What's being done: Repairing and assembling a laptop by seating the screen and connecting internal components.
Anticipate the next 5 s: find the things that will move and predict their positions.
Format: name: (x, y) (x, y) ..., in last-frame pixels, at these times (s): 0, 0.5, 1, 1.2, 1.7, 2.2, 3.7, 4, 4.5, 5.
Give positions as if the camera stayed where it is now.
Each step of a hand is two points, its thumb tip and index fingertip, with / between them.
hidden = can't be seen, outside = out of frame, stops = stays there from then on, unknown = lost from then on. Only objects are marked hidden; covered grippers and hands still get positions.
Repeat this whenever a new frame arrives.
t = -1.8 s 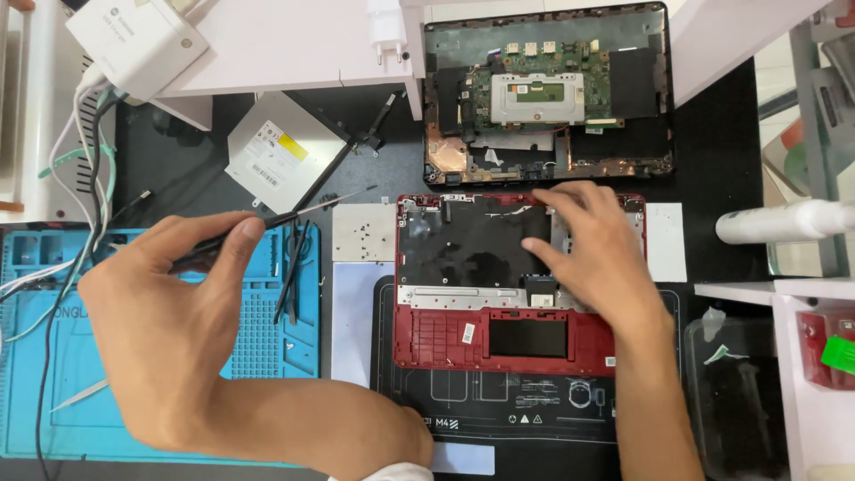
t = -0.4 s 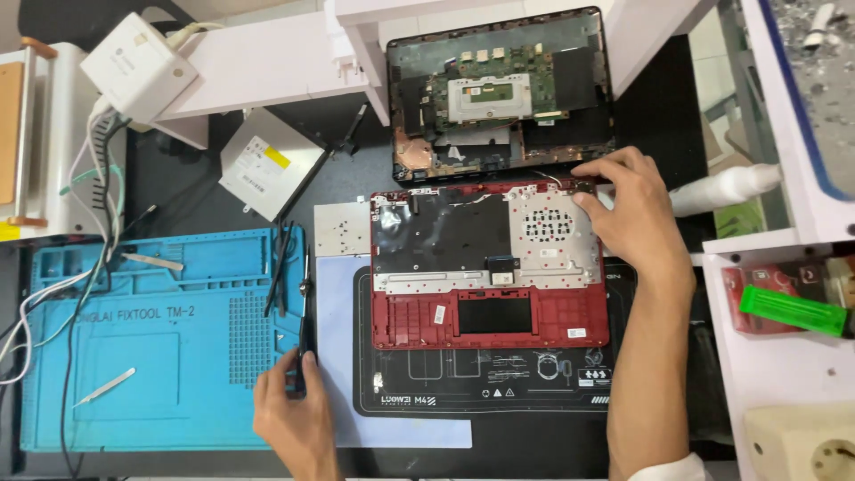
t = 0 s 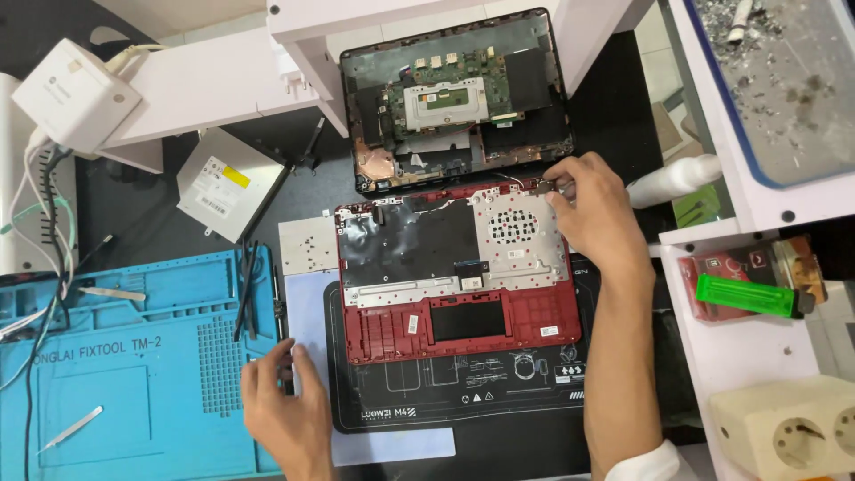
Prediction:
red laptop keyboard palmrest: (458, 273) (458, 273) (458, 273) (458, 273) (458, 273) (454, 280) (434, 133) (427, 128) (438, 281) (463, 367)
left hand: (297, 349)/(288, 344) (349, 305)/(338, 295) (418, 372)/(377, 314) (412, 365)/(374, 313) (413, 365)/(368, 319) (407, 371)/(376, 333) (367, 89)/(352, 81) (365, 85)/(345, 86) (379, 329)/(395, 300) (429, 471)/(431, 451)
right hand: (551, 196)/(552, 179) (546, 195)/(550, 177) (544, 199)/(560, 173) (547, 195)/(563, 168) (546, 215)/(573, 185) (568, 293)/(580, 255) (483, 321)/(487, 278) (482, 320)/(486, 277) (484, 321)/(492, 283) (627, 332)/(552, 303)

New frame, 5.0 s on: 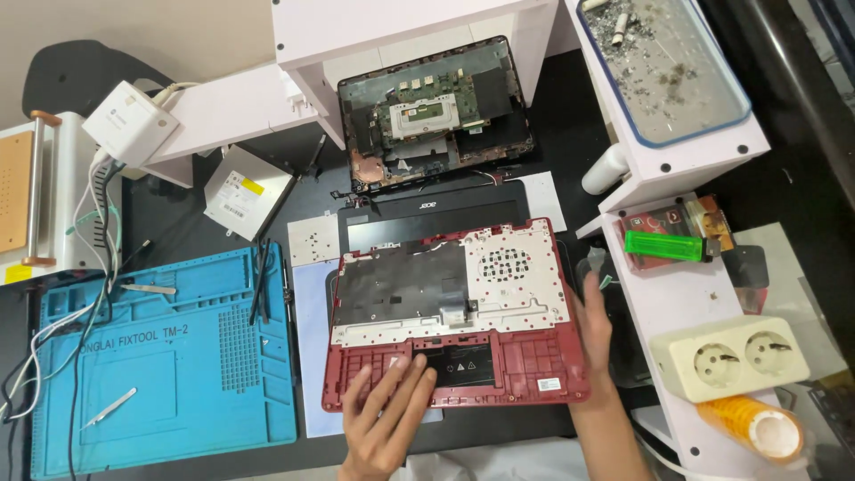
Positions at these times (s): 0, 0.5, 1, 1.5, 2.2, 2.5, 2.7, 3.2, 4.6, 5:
red laptop keyboard palmrest: (454, 315) (440, 298) (457, 161) (448, 105) (443, 100) (443, 104) (445, 111) stops
laptop screen panel with red lid: (430, 227) (430, 227) (430, 227) (430, 227) (430, 227) (430, 227) (430, 227) (430, 227) (413, 293) (408, 322)
black Acer screen bezel: (430, 210) (430, 210) (430, 210) (430, 210) (430, 210) (430, 210) (430, 210) (430, 210) (448, 303) (446, 319)
left hand: (425, 390)/(425, 372) (329, 361)/(326, 340) (350, 218)/(358, 215) (357, 152)/(352, 162) (349, 133)/(340, 139) (355, 135)/(345, 143) (348, 157)/(342, 153) (338, 219)/(333, 195) (325, 223)/(332, 226) (320, 232)/(328, 260)
right hand: (588, 275)/(529, 263) (541, 278)/(523, 252) (566, 173)/(550, 133) (541, 94)/(537, 74) (536, 73)/(533, 70) (537, 91)/(537, 85) (538, 122)/(550, 99) (522, 187)/(529, 159) (539, 182)/(542, 181) (539, 195)/(543, 195)

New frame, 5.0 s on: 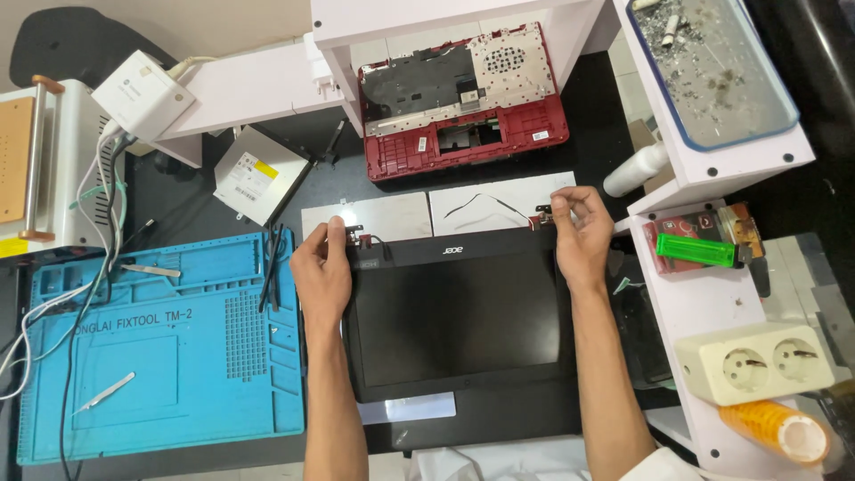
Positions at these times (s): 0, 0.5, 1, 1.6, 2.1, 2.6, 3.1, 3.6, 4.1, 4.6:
laptop screen panel with red lid: (457, 315) (429, 280) (353, 357) (472, 310) (469, 278) (455, 265) (452, 263) (457, 268) (466, 267) (466, 267)
black Acer screen bezel: (457, 315) (429, 280) (353, 357) (472, 310) (469, 278) (455, 265) (452, 263) (457, 268) (466, 267) (466, 267)
left hand: (334, 220)/(339, 249) (326, 313)/(328, 292) (276, 258)/(276, 246) (489, 264)/(486, 234) (386, 295)/(366, 274) (372, 290)/(355, 271) (372, 292)/(354, 272) (377, 295)/(364, 274) (482, 334)/(470, 309) (481, 333)/(467, 308)
right hand: (554, 197)/(558, 197) (578, 232)/(574, 230) (547, 293)/(523, 280) (562, 318)/(553, 295) (556, 281)/(546, 270) (547, 266)/(554, 255) (545, 262)/(551, 248) (549, 283)/(565, 255) (488, 342)/(495, 312) (494, 339)/(491, 307)

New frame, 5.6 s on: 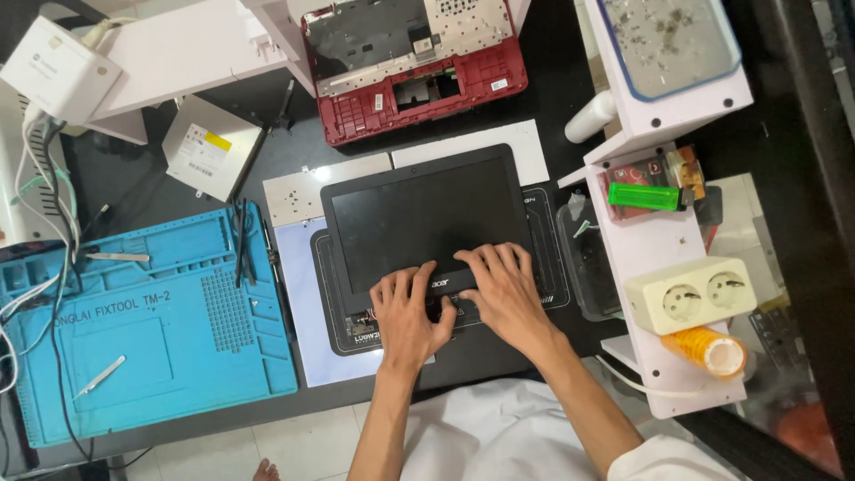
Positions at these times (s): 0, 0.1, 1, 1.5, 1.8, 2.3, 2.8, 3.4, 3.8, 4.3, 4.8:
left hand: (443, 298)/(431, 261) (444, 296)/(431, 261) (441, 292)/(441, 247) (439, 297)/(441, 250) (443, 296)/(435, 250) (438, 296)/(435, 245) (438, 298)/(433, 240) (439, 299)/(436, 240) (440, 298)/(430, 248) (437, 297)/(431, 247) (439, 294)/(438, 252)
right hand: (464, 294)/(459, 253) (465, 291)/(459, 252) (463, 289)/(450, 243) (466, 289)/(449, 242) (467, 292)/(454, 244) (464, 291)/(449, 235) (464, 294)/(447, 235) (463, 293)/(448, 236) (478, 292)/(466, 237) (482, 290)/(470, 238) (468, 290)/(451, 243)

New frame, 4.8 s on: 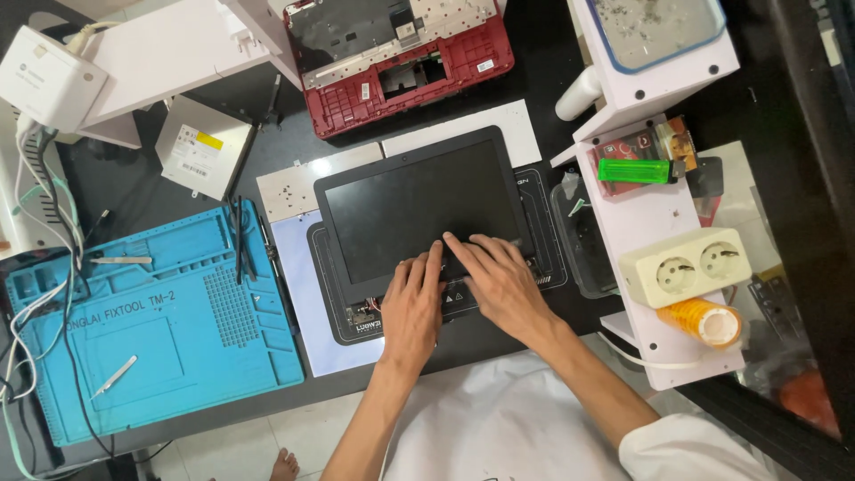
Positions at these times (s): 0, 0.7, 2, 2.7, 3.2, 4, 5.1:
left hand: (440, 284)/(437, 242) (438, 287)/(442, 244) (436, 289)/(442, 243) (445, 291)/(444, 262) (449, 295)/(445, 262) (413, 304)/(395, 280) (393, 284)/(382, 280)
right hand: (469, 280)/(450, 233) (459, 282)/(446, 232) (456, 288)/(439, 235) (462, 290)/(456, 262) (462, 295)/(454, 262) (461, 294)/(459, 270) (436, 322)/(435, 307)

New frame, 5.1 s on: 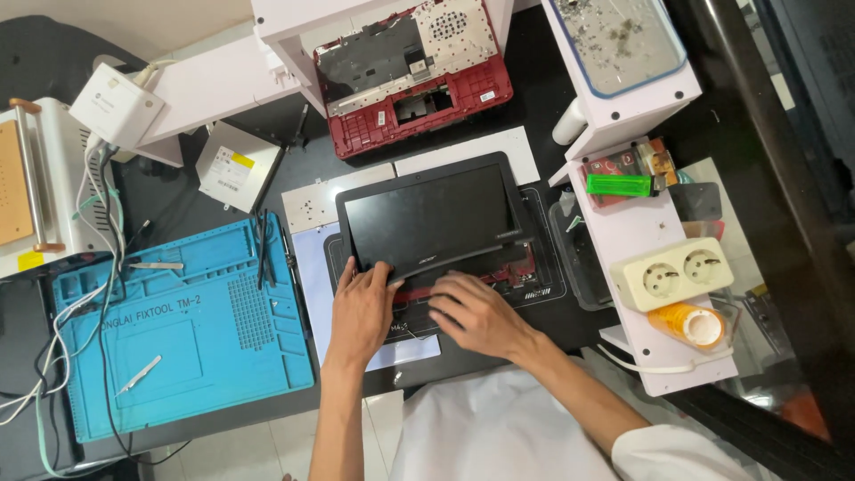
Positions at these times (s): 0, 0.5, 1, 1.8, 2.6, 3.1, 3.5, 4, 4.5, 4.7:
black Acer screen bezel: (432, 218) (439, 231) (429, 234) (434, 233) (421, 240) (421, 218) (421, 133) (408, 84) (411, 76) (415, 88)
left hand: (397, 280)/(388, 276) (463, 303)/(434, 273) (556, 221)/(512, 192) (514, 171)/(490, 141) (510, 194)/(478, 150) (341, 264)/(331, 251) (329, 168)/(319, 154) (343, 138)/(316, 122) (353, 146)/(320, 123) (355, 206)/(342, 187)
right hand: (436, 317)/(435, 303) (463, 279)/(466, 214) (466, 259)/(469, 226) (462, 260)/(467, 213) (501, 274)/(496, 260) (534, 212)/(513, 200) (527, 150)/(523, 129) (507, 83)/(511, 60) (507, 88)/(526, 56) (498, 168)/(493, 147)

